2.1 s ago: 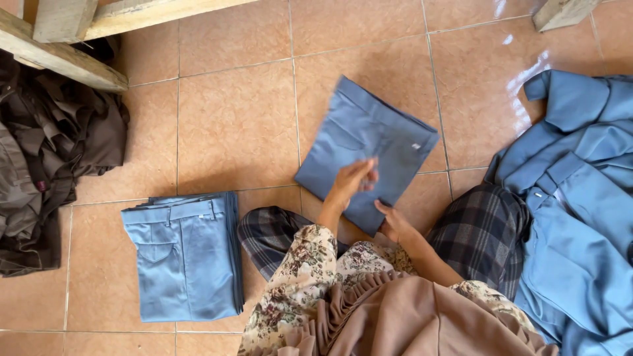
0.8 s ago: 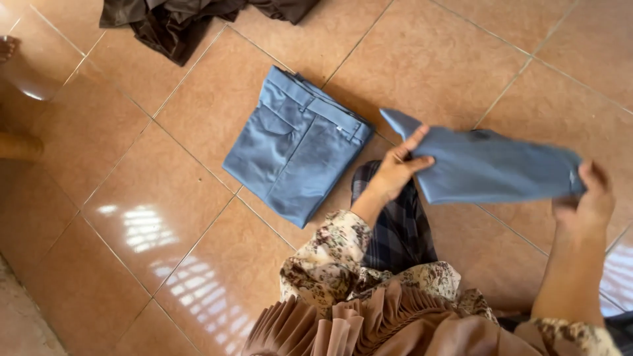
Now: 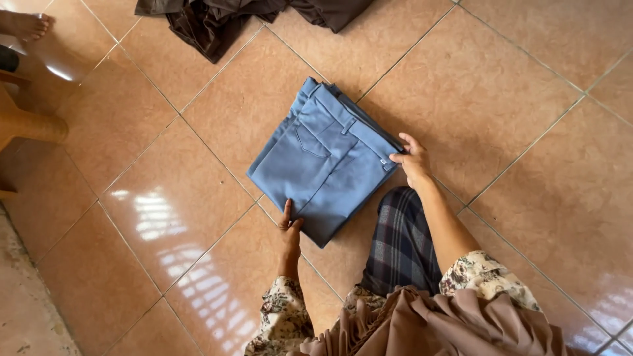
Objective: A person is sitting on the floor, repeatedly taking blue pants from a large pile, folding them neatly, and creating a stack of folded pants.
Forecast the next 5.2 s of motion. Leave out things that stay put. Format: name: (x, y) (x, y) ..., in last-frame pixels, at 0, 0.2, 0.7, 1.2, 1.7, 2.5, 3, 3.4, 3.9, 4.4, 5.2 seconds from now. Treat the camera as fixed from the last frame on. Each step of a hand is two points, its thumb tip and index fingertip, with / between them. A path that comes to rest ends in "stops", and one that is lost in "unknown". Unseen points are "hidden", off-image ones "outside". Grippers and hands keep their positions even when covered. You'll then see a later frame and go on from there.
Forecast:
blue pants: (324, 163) (326, 166) (554, 239) stops
left hand: (302, 218)/(288, 199) (301, 220)/(289, 204) (475, 203)/(472, 174) (441, 180)/(433, 152) (488, 198)/(487, 170) outside outside outside outside (597, 351)/(589, 326) (617, 339)/(613, 327)
right hand: (387, 155)/(399, 134) (394, 159)/(405, 138) (497, 214)/(517, 193) (453, 187)/(465, 162) (503, 209)/(524, 191) outside outside outside outside outside outside

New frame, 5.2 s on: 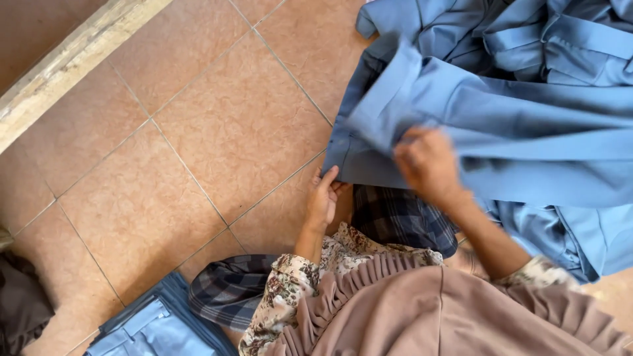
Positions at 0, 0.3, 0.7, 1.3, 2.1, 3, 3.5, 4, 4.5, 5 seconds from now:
blue pants: (490, 133) (492, 141) (479, 138) (302, 105) (254, 174) (210, 202) (207, 212) (205, 210) (145, 202) (212, 206)
left hand: (338, 168)/(332, 164) (352, 168)/(331, 164) (311, 114)/(286, 101) (163, 113)/(133, 107) (118, 276)/(90, 282) (142, 274)/(135, 254) (152, 284)/(149, 269) (158, 290)/(155, 275) (106, 300)/(89, 285) (171, 278)/(163, 272)
right hand: (402, 153)/(405, 155) (375, 192)/(372, 191) (428, 181)/(426, 178) (322, 89)/(322, 85) (275, 203)/(279, 204) (314, 194)/(313, 193) (305, 154)/(303, 154) (288, 147)/(278, 141) (274, 106)/(275, 104) (342, 142)/(338, 134)

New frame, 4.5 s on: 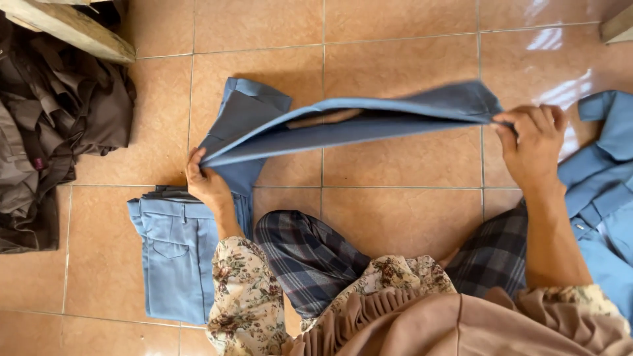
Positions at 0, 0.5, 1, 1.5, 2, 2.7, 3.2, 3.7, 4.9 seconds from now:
blue pants: (331, 127) (325, 155) (330, 154) (329, 151) (329, 152) (340, 153) (339, 156) (395, 154) (350, 144)
left hand: (205, 173)/(205, 152) (244, 188)/(242, 178) (332, 197)/(318, 175) (328, 193)/(314, 173) (327, 202)/(309, 178) (329, 198)/(327, 196) (326, 203)/(324, 204) (395, 207)/(403, 179) (348, 186)/(342, 168)
right hand: (493, 123)/(495, 122) (474, 185)/(476, 176) (444, 179)/(454, 169) (444, 144)/(451, 136) (435, 168)/(458, 162) (450, 179)/(471, 167) (446, 176)/(467, 166) (553, 154)/(554, 140) (455, 186)/(474, 177)

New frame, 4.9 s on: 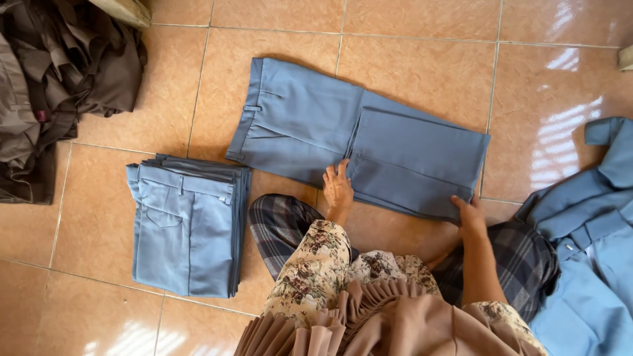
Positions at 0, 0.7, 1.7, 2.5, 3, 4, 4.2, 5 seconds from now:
blue pants: (356, 138) (408, 160) (393, 165) (384, 157) (385, 163) (161, 197) (166, 237) (180, 230)
left hand: (348, 181)/(346, 161) (405, 184)/(409, 187) (349, 193)/(331, 185) (398, 168)/(395, 170) (370, 202)/(355, 201) (158, 256)/(152, 242) (179, 284)/(169, 285) (197, 290)/(177, 292)
right hand: (455, 194)/(475, 186) (433, 168)/(453, 148) (396, 233)/(414, 197) (390, 209)/(393, 207) (397, 203)/(393, 203) (236, 125)/(240, 106) (221, 181)/(230, 157) (234, 189)/(233, 166)

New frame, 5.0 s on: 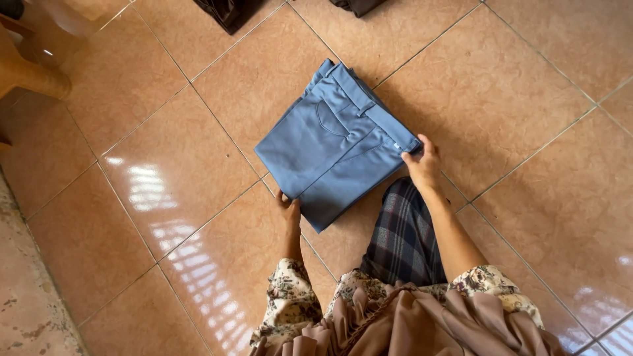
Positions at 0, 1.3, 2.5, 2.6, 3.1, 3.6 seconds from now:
blue pants: (336, 145) (350, 153) hidden hidden hidden hidden
left hand: (299, 199)/(280, 186) (492, 187)/(497, 159) outside outside outside outside
right hand: (403, 152)/(419, 134) (522, 204)/(550, 191) outside outside outside outside

